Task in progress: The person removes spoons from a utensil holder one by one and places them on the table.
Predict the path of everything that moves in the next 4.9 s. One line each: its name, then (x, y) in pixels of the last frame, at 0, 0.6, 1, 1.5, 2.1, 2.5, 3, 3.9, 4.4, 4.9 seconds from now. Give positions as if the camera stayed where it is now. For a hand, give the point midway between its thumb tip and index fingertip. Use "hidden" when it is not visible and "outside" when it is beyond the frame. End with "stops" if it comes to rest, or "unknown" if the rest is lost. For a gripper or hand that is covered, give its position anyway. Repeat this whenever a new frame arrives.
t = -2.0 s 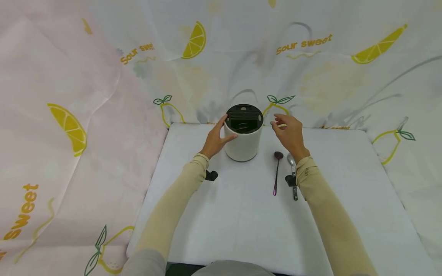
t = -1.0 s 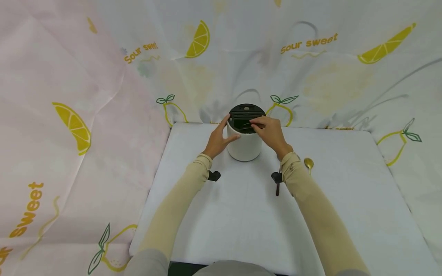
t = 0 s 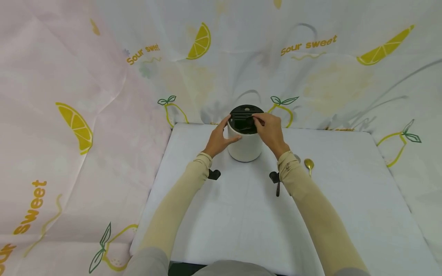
plain silver spoon: (251, 120) (274, 105) (295, 111) (305, 130) (314, 138) (315, 146) (322, 157) (326, 167) stops
right hand: (250, 116) (282, 89) (300, 91) (309, 109) (307, 130) (311, 143) (318, 155) (322, 168) stops

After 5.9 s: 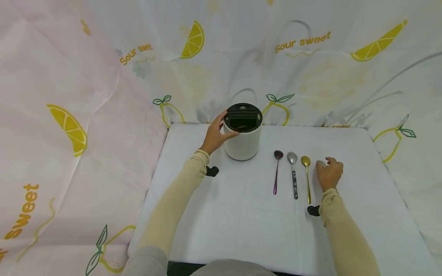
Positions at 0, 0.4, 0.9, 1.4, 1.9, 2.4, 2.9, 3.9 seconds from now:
bright purple spoon: hidden hidden hidden (241, 129) (241, 129) (241, 129) (242, 127) (265, 101)
right hand: (320, 160) (315, 141) (290, 126) (262, 121) (247, 126) (240, 126) (239, 125) (272, 86)

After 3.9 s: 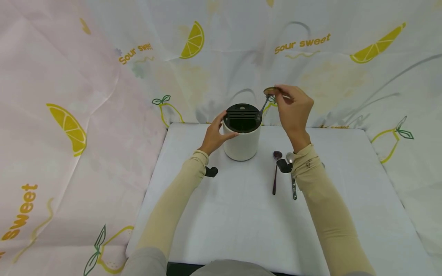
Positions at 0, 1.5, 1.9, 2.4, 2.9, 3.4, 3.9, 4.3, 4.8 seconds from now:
bright purple spoon: (266, 102) (319, 145) (333, 158) (337, 161) (338, 164) (338, 165) stops
right hand: (273, 87) (317, 144) (331, 156) (336, 161) (338, 164) (338, 165) (339, 167) stops

